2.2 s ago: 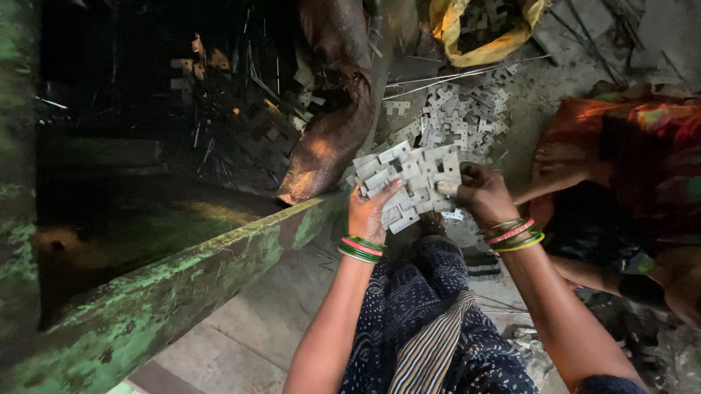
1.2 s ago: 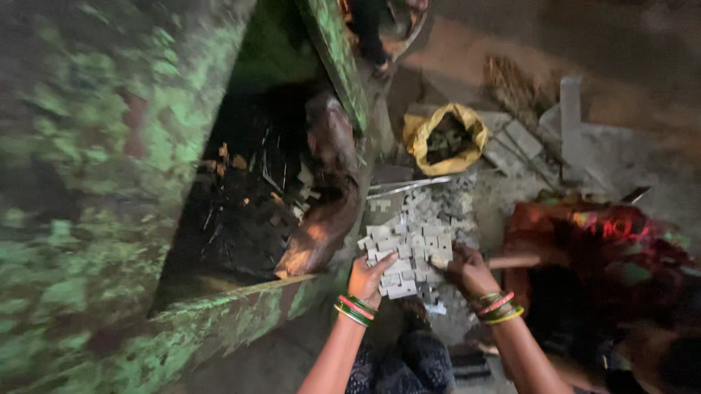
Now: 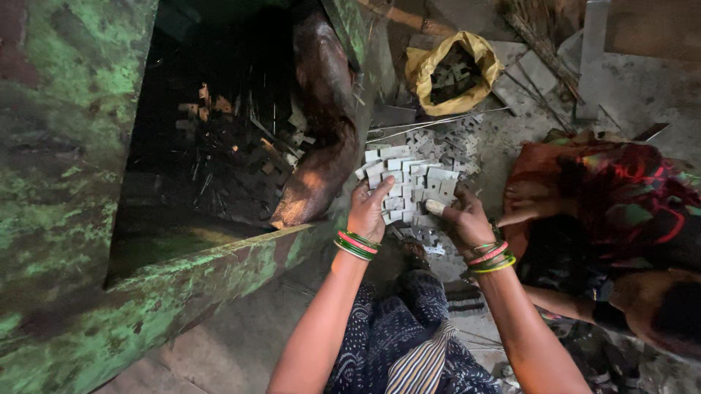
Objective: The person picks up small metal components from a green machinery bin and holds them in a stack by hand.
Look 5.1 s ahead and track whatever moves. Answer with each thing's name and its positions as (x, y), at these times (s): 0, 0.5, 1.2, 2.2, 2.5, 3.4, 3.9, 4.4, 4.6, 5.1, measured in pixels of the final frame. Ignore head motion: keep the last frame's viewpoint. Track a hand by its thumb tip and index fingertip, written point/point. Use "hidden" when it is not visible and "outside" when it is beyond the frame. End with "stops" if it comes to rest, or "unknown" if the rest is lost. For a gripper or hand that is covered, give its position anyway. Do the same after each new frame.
stack of grey metal plates: (405, 184) (391, 175) (406, 179) (394, 191) (385, 202) (387, 231) (378, 222) (376, 223) (377, 219) (372, 220)
left hand: (391, 182)/(386, 169) (377, 176)/(375, 161) (388, 182)/(379, 167) (394, 196)/(383, 178) (393, 201)/(381, 182) (388, 229)/(389, 211) (375, 220)/(377, 206) (378, 219)/(377, 203) (382, 219)/(380, 204) (376, 217)/(377, 207)
right hand: (434, 207)/(435, 188) (455, 201)/(452, 183) (436, 192)/(438, 173) (424, 192)/(421, 178) (419, 202)/(415, 188) (294, 143)/(296, 137) (276, 144)/(281, 153) (280, 177)/(283, 176) (276, 140)/(270, 135) (343, 121)/(330, 116)

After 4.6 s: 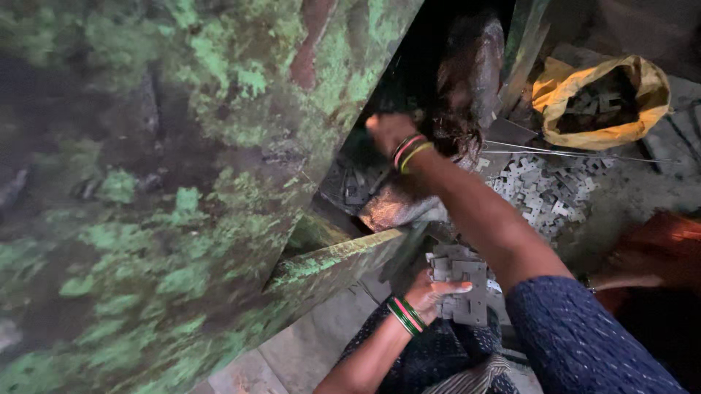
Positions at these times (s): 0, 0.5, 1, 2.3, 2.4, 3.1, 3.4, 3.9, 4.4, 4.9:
stack of grey metal plates: (458, 286) (454, 286) (468, 255) (467, 253) (466, 255) (474, 249) (481, 283) (423, 324) (461, 268) (481, 226)
E-shaped metal plate: hidden (429, 140) (515, 213) hidden hidden hidden hidden hidden hidden hidden
E-shaped metal plate: hidden hidden hidden hidden (418, 100) (478, 243) hidden hidden hidden hidden
E-shaped metal plate: hidden hidden hidden hidden hidden hidden hidden hidden (467, 143) (494, 220)
left hand: (465, 291)/(467, 270) (463, 288)/(464, 275) (473, 254)/(469, 237) (474, 250)/(470, 234) (475, 251)/(471, 235) (488, 246)/(472, 222) (491, 278)/(490, 263) (435, 321)/(430, 302) (472, 270)/(467, 247) (466, 207)/(482, 197)
right hand: (380, 139)/(376, 131) (466, 162)/(454, 149) (550, 248)/(537, 222) (435, 98)/(441, 95) (445, 106)/(444, 101) (518, 256)/(510, 234) (442, 153)/(445, 148) (403, 102)/(400, 90) (492, 158)/(507, 148) (530, 262)/(529, 261)

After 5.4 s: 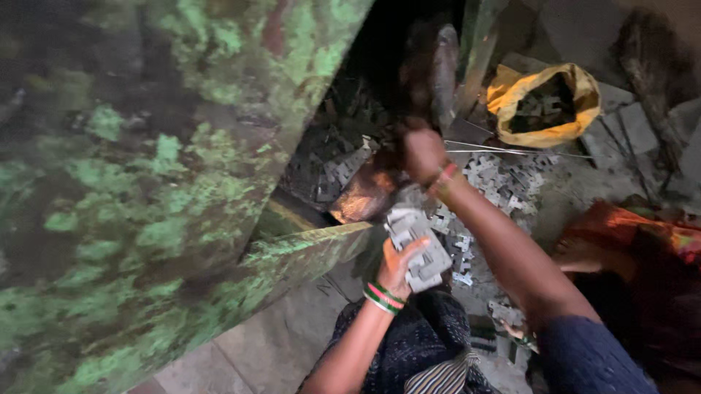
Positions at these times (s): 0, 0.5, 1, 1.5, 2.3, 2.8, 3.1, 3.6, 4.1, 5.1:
stack of grey metal plates: (417, 247) (399, 250) (402, 249) (408, 276) (419, 293) (414, 298) (404, 314) (427, 242) (464, 198) (479, 183)
E-shaped metal plate: hidden hidden hidden hidden hidden hidden hidden (500, 173) (503, 184) (514, 183)
left hand: (426, 243)/(422, 229) (407, 244)/(404, 233) (408, 244)/(408, 236) (415, 269)/(413, 253) (421, 288)/(427, 278) (430, 291)/(434, 283) (425, 313)/(427, 303) (434, 242)/(429, 219) (474, 196)/(469, 173) (482, 187)/(482, 167)
right hand: (401, 151)/(399, 132) (358, 126)/(362, 120) (427, 164)/(421, 154) (408, 175)/(409, 167) (354, 118)/(353, 104) (377, 130)/(377, 144) (394, 161)/(397, 161) (519, 209)/(513, 190) (529, 221)/(521, 202) (524, 213)/(520, 199)

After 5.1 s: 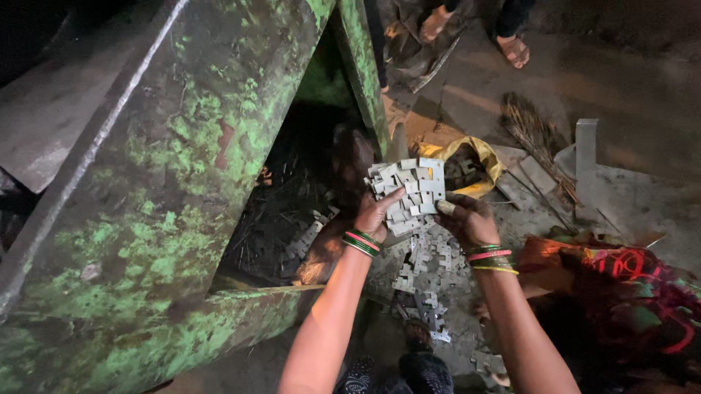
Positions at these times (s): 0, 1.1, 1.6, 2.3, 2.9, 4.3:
stack of grey metal plates: (404, 194) (378, 202) (362, 231) (358, 228) (355, 228) (374, 210)
left hand: (403, 195)/(400, 180) (386, 195)/(382, 187) (362, 224)/(358, 216) (357, 223)/(356, 215) (358, 223)/(352, 214) (382, 216)/(376, 198)
right hand: (447, 206)/(443, 197) (420, 197)/(411, 183) (303, 177)/(304, 176) (311, 190)/(305, 188) (333, 153)/(328, 142) (446, 208)/(422, 211)

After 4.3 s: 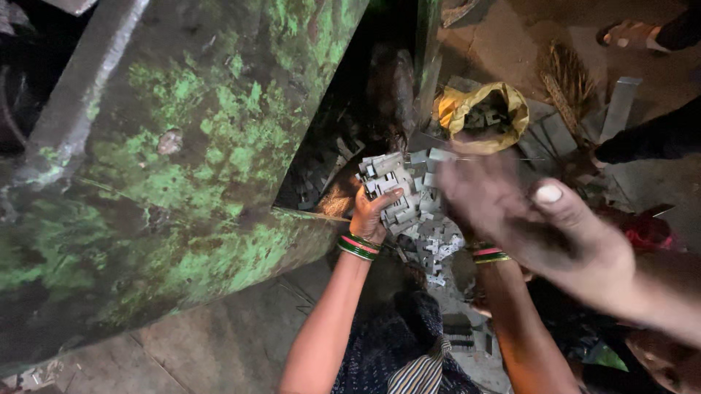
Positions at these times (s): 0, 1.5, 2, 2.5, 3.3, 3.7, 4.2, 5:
stack of grey metal plates: (389, 188) (368, 254) (374, 255) (367, 255) (382, 271) (381, 274) (386, 262) (381, 258)
left hand: (397, 195)/(393, 176) (377, 251)/(369, 235) (385, 255)/(376, 236) (377, 256)/(374, 239) (391, 271)/(388, 255) (392, 274)/(386, 256) (397, 265)/(392, 246) (394, 256)/(389, 242)
right hand: (467, 197)/(442, 196) (313, 163)/(301, 162) (332, 144)/(330, 138) (398, 190)/(396, 185) (344, 166)/(333, 155) (342, 162)/(334, 154) (320, 142)/(313, 134) (310, 135)/(306, 128)

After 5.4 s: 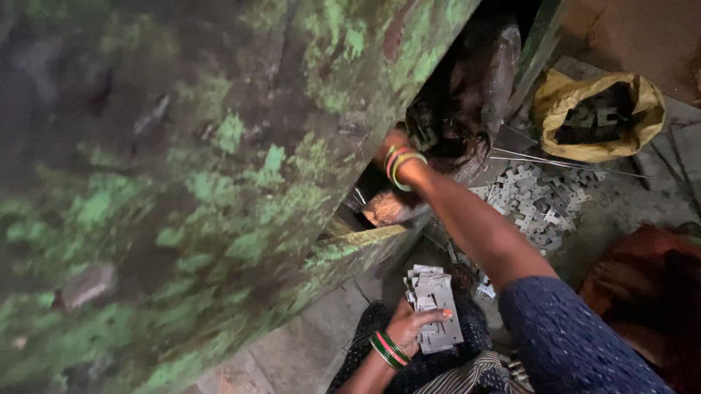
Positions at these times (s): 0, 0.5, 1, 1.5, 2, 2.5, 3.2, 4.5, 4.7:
stack of grey metal plates: (433, 309) (438, 292) (455, 299) (450, 286) (459, 299) (442, 265) (446, 257) (443, 257) (447, 250)
E-shaped metal plate: hidden (459, 179) (458, 307) hidden hidden hidden hidden hidden hidden
E-shaped metal plate: hidden hidden hidden hidden hidden (411, 177) (451, 264) hidden hidden
E-shaped metal plate: hidden hidden hidden hidden hidden hidden hidden (421, 153) (448, 203)
left hand: (446, 316)/(443, 290) (444, 289)/(448, 269) (431, 263)/(461, 263) (454, 279)/(457, 258) (467, 295)/(474, 280) (421, 249)/(451, 242) (410, 239)/(458, 235) (444, 251)/(452, 237) (432, 243)/(441, 224)
right hand: (377, 153)/(379, 150) (481, 196)/(472, 183) (495, 302)/(486, 303) (513, 251)/(510, 237) (415, 121)/(414, 123) (447, 163)/(444, 160) (464, 213)/(454, 210) (461, 143)/(449, 129) (486, 203)/(472, 186)

